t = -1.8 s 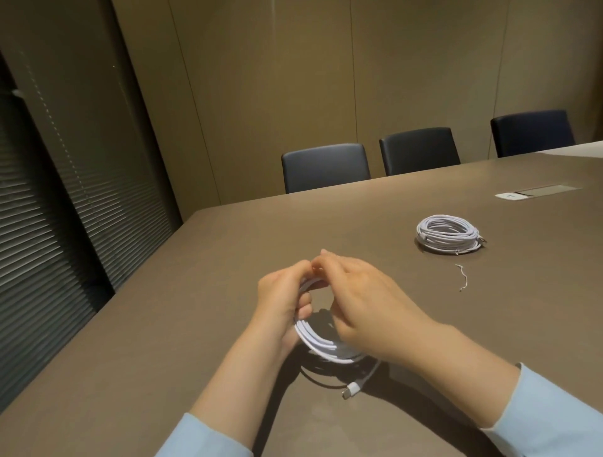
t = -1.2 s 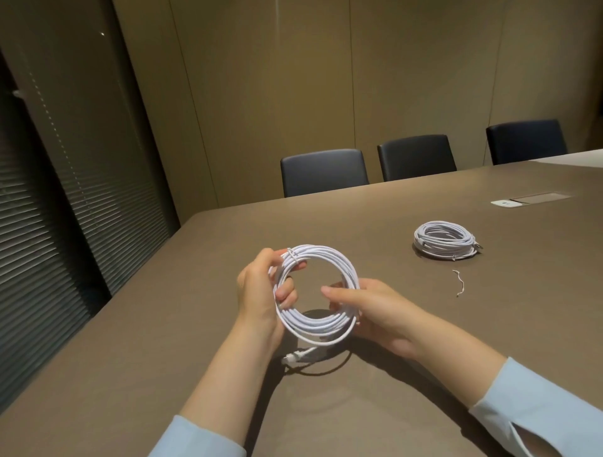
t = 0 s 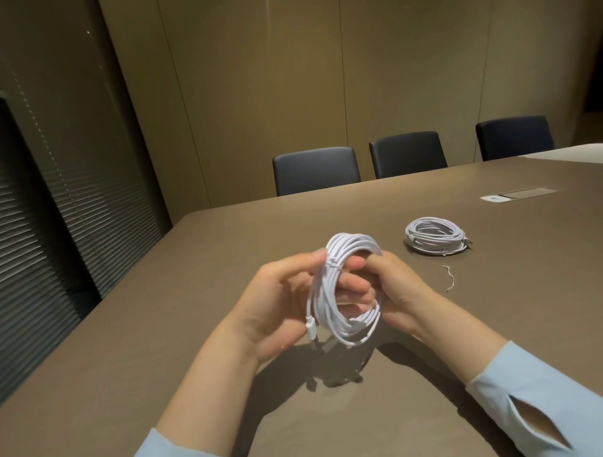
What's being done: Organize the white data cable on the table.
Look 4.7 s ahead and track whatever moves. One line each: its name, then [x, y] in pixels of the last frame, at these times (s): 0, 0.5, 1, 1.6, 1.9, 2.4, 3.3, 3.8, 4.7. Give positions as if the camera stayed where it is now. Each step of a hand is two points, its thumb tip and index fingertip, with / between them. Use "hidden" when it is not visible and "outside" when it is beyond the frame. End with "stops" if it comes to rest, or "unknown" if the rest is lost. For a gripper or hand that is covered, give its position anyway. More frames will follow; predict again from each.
coiled white data cable: [345, 289] [365, 295] [366, 304] [356, 307] [340, 305] [310, 266] [333, 348] [339, 325] [345, 324]
white twist tie: [449, 278] [449, 278] [449, 278] [449, 278] [449, 278] [449, 278] [449, 278] [426, 265] [389, 244]
left hand: [336, 257]/[369, 272] [364, 281]/[402, 277] [373, 285]/[402, 287] [338, 252]/[362, 289] [325, 261]/[326, 275] [277, 236]/[287, 249] [334, 288]/[326, 315] [323, 277]/[326, 303] [325, 271]/[333, 300]
right hand: [346, 264]/[349, 265] [350, 250]/[363, 275] [343, 258]/[361, 291] [354, 284]/[353, 280] [327, 279]/[324, 278] [316, 260]/[303, 288] [318, 319]/[323, 328] [414, 274]/[412, 273] [391, 253]/[383, 257]

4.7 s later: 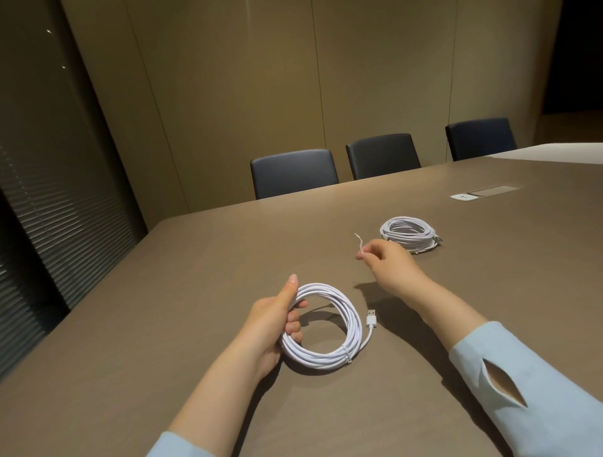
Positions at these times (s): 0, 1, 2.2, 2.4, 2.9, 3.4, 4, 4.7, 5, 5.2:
coiled white data cable: [320, 326] [313, 327] [322, 352] [318, 359] [316, 388] [320, 343] [322, 318] [319, 316] stops
white twist tie: [361, 245] [297, 300] [310, 295] [310, 292] [315, 307] [310, 283] [305, 268] [299, 270] [296, 271] [299, 266]
left hand: [299, 274]/[309, 302] [292, 279]/[307, 296] [325, 301]/[336, 305] [323, 309]/[329, 314] [332, 323]/[336, 334] [328, 294]/[329, 301] [317, 285]/[304, 259] [315, 277]/[318, 271] stops
right hand: [364, 253]/[358, 257] [301, 300]/[300, 298] [314, 282]/[304, 280] [327, 286]/[317, 286] [325, 310]/[308, 306] [315, 287]/[319, 288] [311, 264]/[317, 270] [316, 255]/[312, 265] [311, 271]/[306, 277] [312, 268]/[302, 245]

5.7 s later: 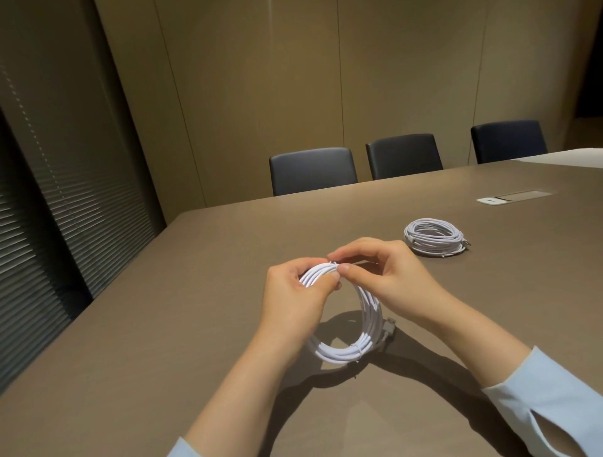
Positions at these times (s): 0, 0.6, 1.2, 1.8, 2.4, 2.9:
coiled white data cable: [340, 313] [322, 283] [331, 289] [423, 235] [433, 223] [431, 226]
white twist tie: [334, 264] [298, 244] hidden hidden hidden hidden
left hand: [336, 273]/[341, 272] [305, 252]/[305, 245] [307, 262]/[308, 263] [397, 221]/[391, 212] [420, 215]/[416, 216] [463, 226]/[406, 210]
right hand: [339, 267]/[328, 257] [372, 224]/[378, 210] [337, 279]/[344, 261] [441, 226]/[443, 222] [447, 214]/[443, 215] [441, 222]/[441, 227]

